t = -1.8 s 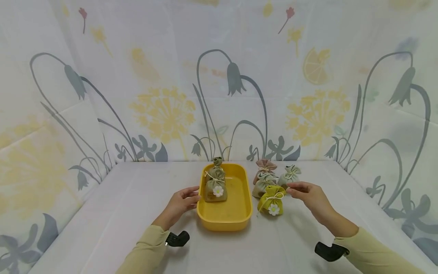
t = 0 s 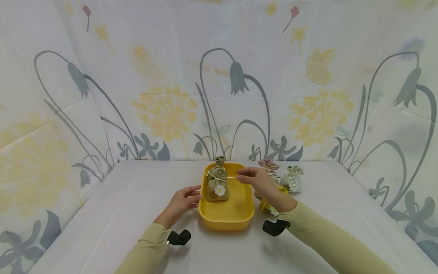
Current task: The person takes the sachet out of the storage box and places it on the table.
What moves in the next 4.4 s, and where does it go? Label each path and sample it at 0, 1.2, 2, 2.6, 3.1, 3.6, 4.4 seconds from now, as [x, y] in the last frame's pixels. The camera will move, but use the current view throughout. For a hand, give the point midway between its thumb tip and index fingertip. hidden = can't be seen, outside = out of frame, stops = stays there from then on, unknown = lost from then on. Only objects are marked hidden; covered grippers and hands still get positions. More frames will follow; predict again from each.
olive-green sachet with white flower: [218, 188] [218, 188] [216, 191] [218, 192] [228, 206] [249, 217] [292, 211]
right hand: [238, 175] [222, 166] [222, 178] [225, 179] [237, 191] [259, 203] [303, 198]

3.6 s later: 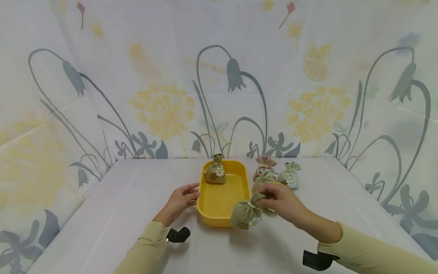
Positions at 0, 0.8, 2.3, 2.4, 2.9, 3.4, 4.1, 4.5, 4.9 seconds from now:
olive-green sachet with white flower: [246, 213] [289, 207] [288, 183] stops
right hand: [257, 200] [300, 194] [302, 176] [304, 176] [294, 181] [273, 179] [243, 171] [230, 165] [224, 160]

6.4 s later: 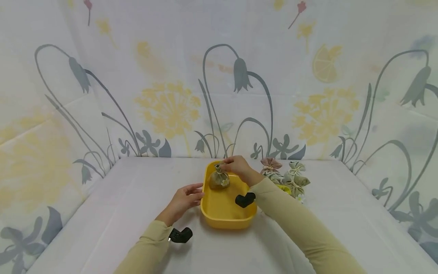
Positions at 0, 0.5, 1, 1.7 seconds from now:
olive-green sachet with white flower: [220, 178] [224, 189] [243, 198] [291, 210]
right hand: [222, 165] [228, 170] [247, 179] [297, 185]

